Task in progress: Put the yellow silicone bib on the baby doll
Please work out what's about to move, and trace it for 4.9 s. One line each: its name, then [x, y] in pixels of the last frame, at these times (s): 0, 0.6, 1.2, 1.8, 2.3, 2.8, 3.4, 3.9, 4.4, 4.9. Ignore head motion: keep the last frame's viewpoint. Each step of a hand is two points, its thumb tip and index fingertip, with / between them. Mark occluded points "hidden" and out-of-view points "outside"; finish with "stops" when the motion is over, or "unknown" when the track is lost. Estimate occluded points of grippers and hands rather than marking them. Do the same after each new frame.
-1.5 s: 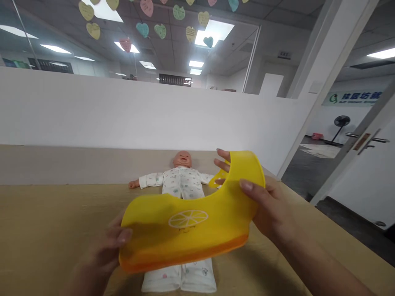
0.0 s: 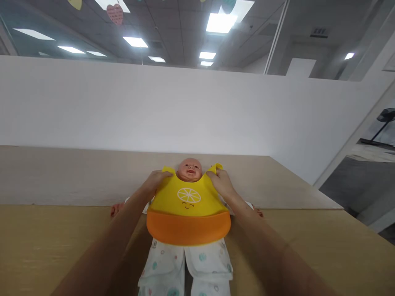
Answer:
yellow silicone bib with orange pocket: [188, 206] [190, 211] [190, 215] [188, 213] [189, 216] [189, 216] [190, 215] [190, 216] [193, 216] [194, 218]
baby doll in white pajamas: [188, 249] [188, 249] [188, 177] [187, 175] [188, 177] stops
left hand: [174, 176]/[175, 176] [175, 178]/[179, 178] [175, 175]/[180, 170] [176, 174]/[180, 170] [178, 183]/[180, 175] [175, 183]/[175, 172] [174, 172]/[177, 171] [174, 173]/[174, 173] [175, 174]/[173, 176] [176, 174]/[173, 181]
right hand: [208, 173]/[210, 179] [203, 173]/[198, 176] [193, 177]/[191, 178] [193, 176]/[190, 176] [193, 181]/[190, 177] [194, 180]/[191, 177] [193, 178]/[191, 176] [194, 176]/[191, 176] unknown

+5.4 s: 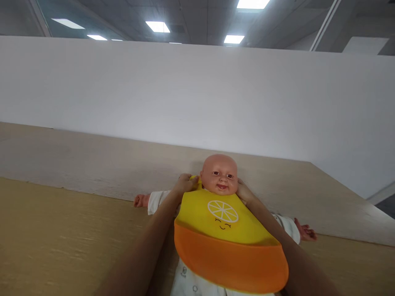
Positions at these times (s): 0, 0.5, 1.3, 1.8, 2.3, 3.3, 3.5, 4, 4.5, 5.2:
yellow silicone bib with orange pocket: [223, 229] [224, 230] [224, 231] [224, 231] [224, 232] [221, 231] [219, 229] [217, 225] [217, 223] [214, 214]
baby doll in white pajamas: [220, 184] [221, 185] [223, 185] [222, 185] [223, 185] [221, 183] [219, 182] [220, 181] [227, 280] [227, 280]
left hand: [202, 179]/[196, 185] [201, 177]/[202, 180] [203, 176]/[201, 184] [203, 188]/[189, 190] [201, 179]/[195, 183] [202, 176]/[201, 180] [200, 174]/[200, 176] [197, 176]/[195, 183] [196, 176]/[195, 184] [195, 180]/[195, 175]

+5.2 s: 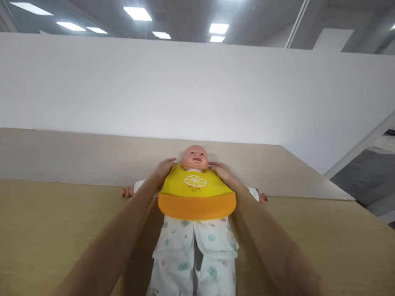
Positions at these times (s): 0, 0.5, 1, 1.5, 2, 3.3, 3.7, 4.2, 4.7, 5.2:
left hand: [178, 165]/[179, 162] [179, 178]/[178, 173] [177, 171]/[178, 171] [176, 208]/[176, 191] [148, 195]/[152, 186] [156, 214]/[160, 214] [161, 262]/[167, 243] [156, 245]/[160, 242] [159, 245]/[164, 231] [159, 244]/[163, 233]
right hand: [209, 169]/[206, 166] [217, 181]/[215, 173] [217, 176]/[215, 172] [221, 208]/[216, 191] [243, 203]/[239, 192] [242, 220]/[233, 203] [239, 261]/[227, 227] [235, 245]/[228, 224] [237, 248]/[227, 222] [238, 244]/[227, 222]

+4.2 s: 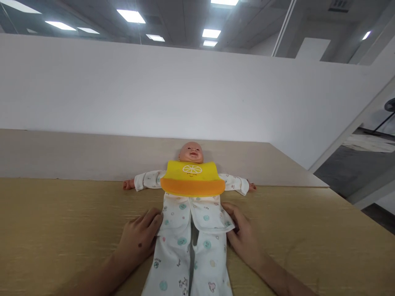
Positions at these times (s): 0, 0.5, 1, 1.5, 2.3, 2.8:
left hand: [157, 227]/[161, 225] [160, 228]/[164, 217] stops
right hand: [226, 224]/[220, 207] [229, 228]/[220, 208] [230, 224]/[220, 207] [229, 231]/[218, 208] [236, 221]/[226, 213] [211, 156]/[208, 159]

